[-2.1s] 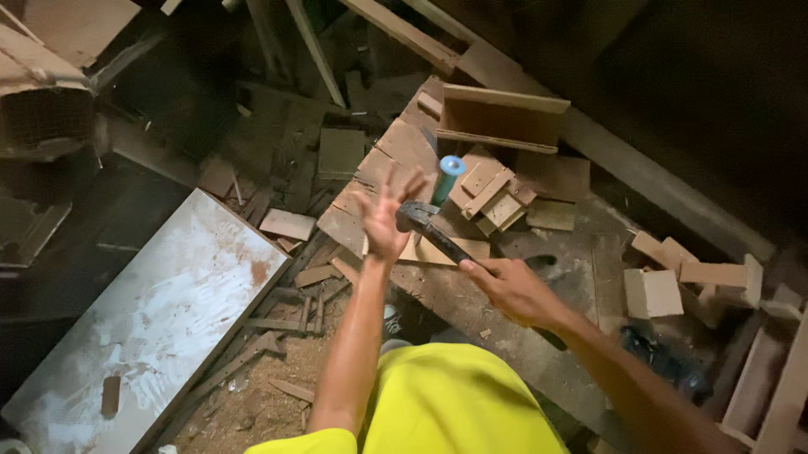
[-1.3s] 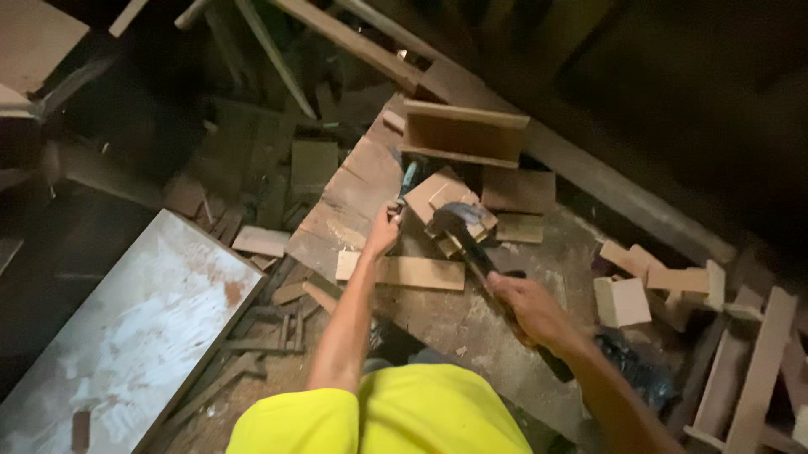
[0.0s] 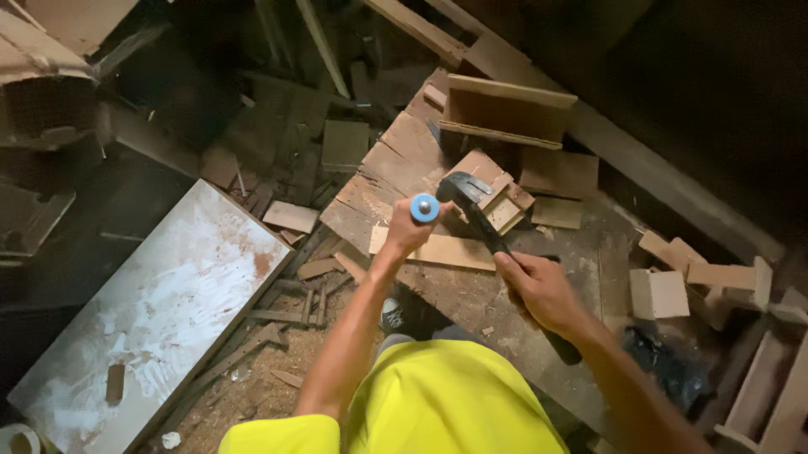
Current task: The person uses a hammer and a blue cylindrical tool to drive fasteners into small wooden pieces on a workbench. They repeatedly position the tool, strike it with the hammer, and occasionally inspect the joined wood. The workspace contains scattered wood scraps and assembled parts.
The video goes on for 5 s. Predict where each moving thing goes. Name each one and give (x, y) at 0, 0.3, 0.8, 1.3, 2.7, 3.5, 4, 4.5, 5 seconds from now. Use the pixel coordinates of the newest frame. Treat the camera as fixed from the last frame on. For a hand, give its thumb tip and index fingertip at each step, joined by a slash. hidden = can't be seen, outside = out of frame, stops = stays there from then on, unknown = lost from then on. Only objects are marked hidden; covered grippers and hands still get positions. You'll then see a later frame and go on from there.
claw hammer with black handle: (487, 232) (499, 222) (506, 215) (500, 228) (482, 220) (480, 236) (480, 228) (494, 224) (505, 222)
blue-handled chisel: (424, 209) (411, 212) (410, 217) (423, 217) (433, 214) (416, 213) (435, 216) (423, 213) (422, 215)
right hand: (500, 259)/(511, 289) (514, 259)/(517, 283) (521, 258)/(523, 281) (514, 269)/(519, 287) (508, 252)/(519, 286) (502, 260)/(507, 292) (515, 259)/(525, 296) (524, 266)/(531, 298) (519, 270)/(524, 300)

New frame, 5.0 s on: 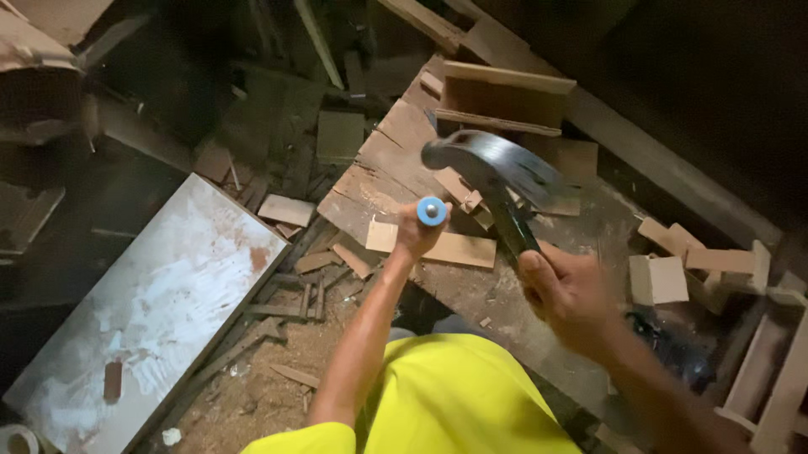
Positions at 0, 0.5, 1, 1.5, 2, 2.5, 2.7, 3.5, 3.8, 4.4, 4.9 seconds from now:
claw hammer with black handle: (508, 217) (503, 228) (483, 237) (469, 251) (490, 232) (489, 237) (465, 246) (490, 246) (482, 232) (489, 250) (462, 259)
left hand: (448, 209)/(435, 218) (452, 214)/(442, 219) (448, 215)/(439, 217) (460, 220)/(455, 224) (439, 215)/(428, 222) (438, 213)/(426, 220) (443, 217)/(431, 220) (442, 222)/(432, 224) (440, 220)/(427, 225) (441, 223)/(431, 227) (445, 224)/(436, 232)
right hand: (522, 265)/(527, 295) (514, 267)/(511, 294) (501, 261)/(508, 293) (492, 277)/(508, 308) (515, 264)/(522, 299) (509, 276)/(521, 305) (486, 273)/(499, 302) (495, 279)/(501, 303) (513, 277)/(523, 308) (495, 279)/(499, 291) (481, 280)/(493, 301)

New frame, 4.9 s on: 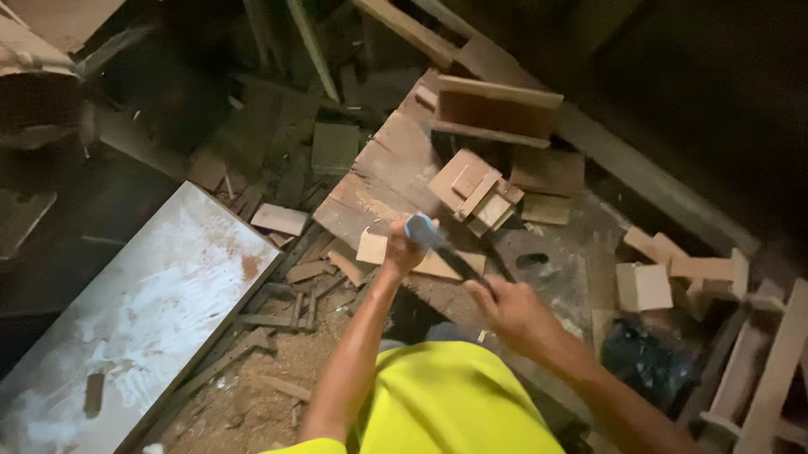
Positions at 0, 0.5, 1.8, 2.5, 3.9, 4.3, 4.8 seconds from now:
claw hammer with black handle: (454, 262) (463, 251) (484, 287) (486, 294) (527, 237) (550, 252) (482, 264)
blue-handled chisel: (417, 230) (410, 227) (373, 238) (410, 236) (417, 235) (411, 235) (418, 236)
left hand: (436, 228)/(427, 235) (429, 229)/(417, 233) (397, 229)/(392, 244) (437, 243)/(423, 244) (442, 233)/(424, 240) (437, 232)/(418, 242) (440, 234)/(425, 238)
right hand: (473, 283)/(485, 304) (484, 274)/(498, 304) (482, 307)/(501, 324) (481, 313)/(494, 326) (520, 291)/(530, 296) (538, 311)/(550, 315) (490, 297)/(494, 298)

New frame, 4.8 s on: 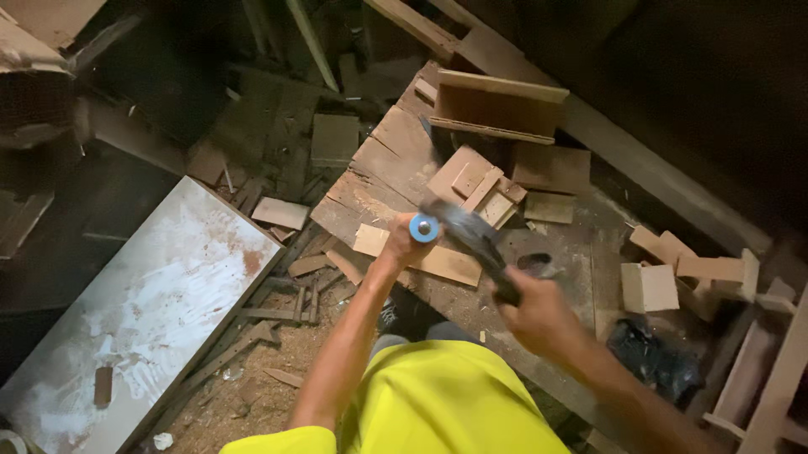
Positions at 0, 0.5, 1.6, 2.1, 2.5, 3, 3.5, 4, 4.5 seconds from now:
claw hammer with black handle: (487, 257) (469, 270) (555, 227) (511, 270) (505, 264) (506, 269) (487, 264) (474, 269) (474, 251)
right hand: (495, 292)/(499, 293) (489, 307)/(487, 295) (523, 290)/(538, 311) (491, 302)/(497, 309) (500, 306)/(501, 299) (489, 305)/(488, 294) (491, 306)/(499, 318) (489, 303)/(493, 311) (496, 306)/(494, 302)

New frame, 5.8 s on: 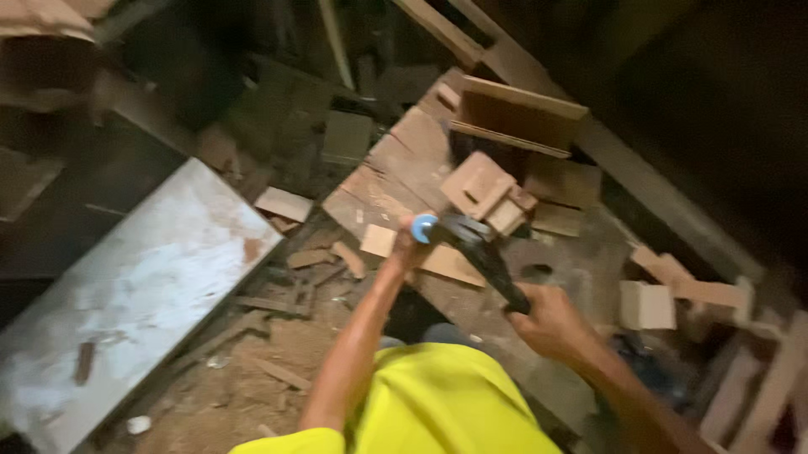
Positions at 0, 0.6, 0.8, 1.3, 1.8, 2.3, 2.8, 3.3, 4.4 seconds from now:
claw hammer with black handle: (490, 265) (502, 260) (501, 277) (491, 291) (530, 244) (576, 243) (563, 241) (566, 235) (493, 248)
blue-handled chisel: (423, 228) (424, 233) (407, 227) (423, 230) (426, 224) (432, 223) (430, 223) (431, 223) (437, 223)
left hand: (447, 234)/(438, 228) (445, 228)/(428, 235) (434, 222)/(417, 235) (447, 224)/(427, 234) (450, 220)/(432, 232) (454, 221)/(434, 231) (454, 221)/(435, 230) (454, 221)/(436, 230) (458, 224)/(451, 225)
right hand: (508, 318)/(502, 308) (499, 300)/(511, 310) (495, 306)/(506, 318) (487, 323)/(498, 333) (521, 289)/(525, 293) (553, 306)/(570, 321) (545, 309)/(555, 314) (546, 306)/(554, 309) (516, 287)/(517, 299)

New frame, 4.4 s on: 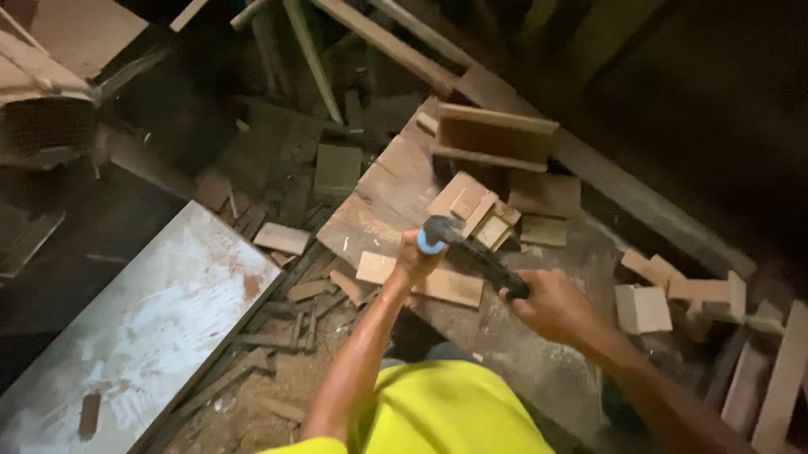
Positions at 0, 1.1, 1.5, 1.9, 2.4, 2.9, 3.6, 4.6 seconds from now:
claw hammer with black handle: (485, 261) (511, 260) (514, 267) (520, 254) (504, 281) (510, 278) (494, 289) (491, 277)
blue-handled chisel: (431, 242) (433, 241) (433, 240) (431, 245) (432, 252) (430, 250) (418, 240) (440, 258)
left hand: (451, 241)/(445, 243) (450, 239)/(438, 247) (448, 239)/(437, 245) (450, 241)/(436, 250) (449, 252)/(443, 250) (445, 248)/(433, 254) (439, 243)/(425, 243) (454, 255)/(446, 249)
right hand: (510, 298)/(513, 309) (497, 290)/(512, 314) (498, 295)/(509, 301) (505, 298)/(521, 318) (503, 318)/(511, 316) (495, 311)/(500, 304) (499, 323)/(499, 322) (504, 317)/(512, 322)

